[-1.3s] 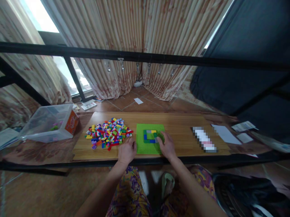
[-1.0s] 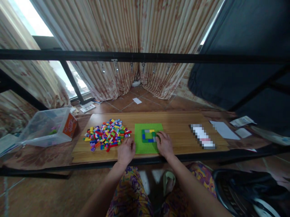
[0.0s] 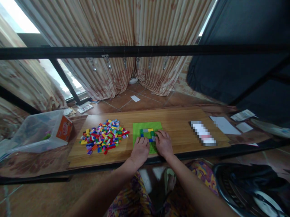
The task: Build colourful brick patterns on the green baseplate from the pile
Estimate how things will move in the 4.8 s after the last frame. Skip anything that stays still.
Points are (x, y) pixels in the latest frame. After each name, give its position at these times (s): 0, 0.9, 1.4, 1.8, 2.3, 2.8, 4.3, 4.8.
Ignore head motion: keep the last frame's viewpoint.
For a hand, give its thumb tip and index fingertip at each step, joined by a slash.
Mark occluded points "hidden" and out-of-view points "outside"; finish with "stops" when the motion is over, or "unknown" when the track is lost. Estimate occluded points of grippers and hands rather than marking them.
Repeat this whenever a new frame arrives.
left hand: (148, 146)/(149, 144) (147, 146)/(148, 140) (146, 146)/(148, 140) (145, 146)/(145, 135) (140, 144)/(140, 132) (143, 144)/(145, 135) (150, 144)/(144, 132) (148, 144)/(144, 133)
right hand: (157, 137)/(155, 133) (157, 137)/(153, 130) (157, 137)/(153, 130) (158, 133)/(155, 127) (154, 132)/(151, 126) (153, 132)/(150, 128) stops

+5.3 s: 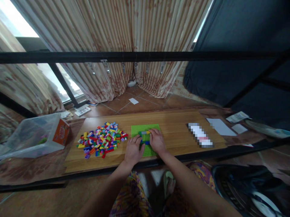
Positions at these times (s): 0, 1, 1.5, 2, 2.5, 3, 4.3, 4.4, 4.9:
left hand: (144, 144)/(143, 139) (144, 146)/(143, 140) (144, 146)/(144, 140) (142, 144)/(141, 138) (139, 145)/(142, 139) (138, 146)/(142, 139) (135, 148)/(141, 138) stops

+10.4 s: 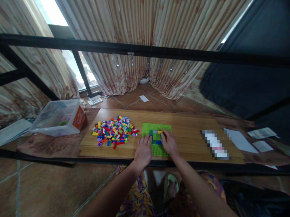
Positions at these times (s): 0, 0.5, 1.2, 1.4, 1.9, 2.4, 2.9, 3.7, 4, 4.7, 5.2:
small cluster of multicoloured bricks: hidden hidden hidden hidden hidden hidden hidden (96, 123) (106, 128) (139, 143) (140, 143)
left hand: (149, 147)/(152, 137) (150, 147)/(153, 138) (118, 151)/(122, 144) (100, 149)/(101, 142) (101, 135)/(102, 121) (104, 132)/(107, 123) (104, 132)/(106, 123) (98, 125)/(100, 114) (115, 132)/(114, 129) (139, 141)/(138, 141) (144, 143)/(141, 141)
right hand: (162, 135)/(161, 130) (160, 136)/(160, 131) (160, 136)/(160, 132) (160, 136)/(160, 132) (160, 137)/(160, 132) (160, 136)/(160, 132) (160, 136)/(160, 131) (160, 136)/(160, 131) (161, 136)/(160, 131) (142, 139)/(139, 140) (146, 139)/(141, 146)

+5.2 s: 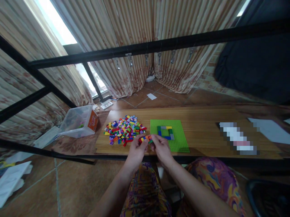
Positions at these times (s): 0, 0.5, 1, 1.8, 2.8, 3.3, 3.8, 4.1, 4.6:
small cluster of multicoloured bricks: (146, 139) (152, 140) (152, 138) (151, 137) (155, 137) (158, 138) (157, 139) (156, 140) (155, 141)
left hand: (150, 138)/(147, 137) (150, 137)/(150, 135) (154, 138)/(153, 137) (151, 135)/(150, 133) (157, 138)/(156, 136) (158, 138)/(156, 136) (154, 138)/(153, 133) (153, 139)/(151, 134) (154, 141)/(154, 135)
right hand: (151, 135)/(148, 141) (155, 131)/(151, 139) (156, 134)/(152, 137) (154, 133)/(153, 136) (160, 132)/(154, 137) (163, 130)/(157, 135) (158, 130)/(156, 136) (155, 133)/(155, 136) (154, 133)/(153, 138)

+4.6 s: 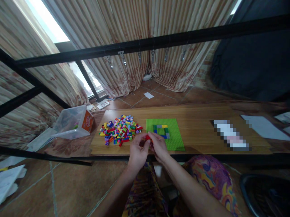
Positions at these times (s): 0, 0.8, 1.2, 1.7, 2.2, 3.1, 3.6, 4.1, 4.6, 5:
small red brick: (147, 137) (143, 134) hidden hidden hidden (165, 125) hidden hidden hidden hidden
left hand: (149, 141)/(149, 135) (146, 134)/(146, 133) (119, 131)/(119, 129) (109, 130)/(113, 128) (112, 133)/(115, 128) (134, 143)/(137, 140) (132, 141)/(134, 139) (108, 151)/(107, 146) (109, 139)/(108, 135) (108, 138)/(109, 135)
right hand: (148, 132)/(148, 138) (152, 128)/(149, 134) (128, 120)/(129, 126) (112, 129)/(113, 127) (119, 120)/(119, 121) (168, 124)/(164, 124) (156, 133)/(154, 133) (153, 142)/(150, 143) (151, 144)/(150, 147) (152, 144)/(151, 148)

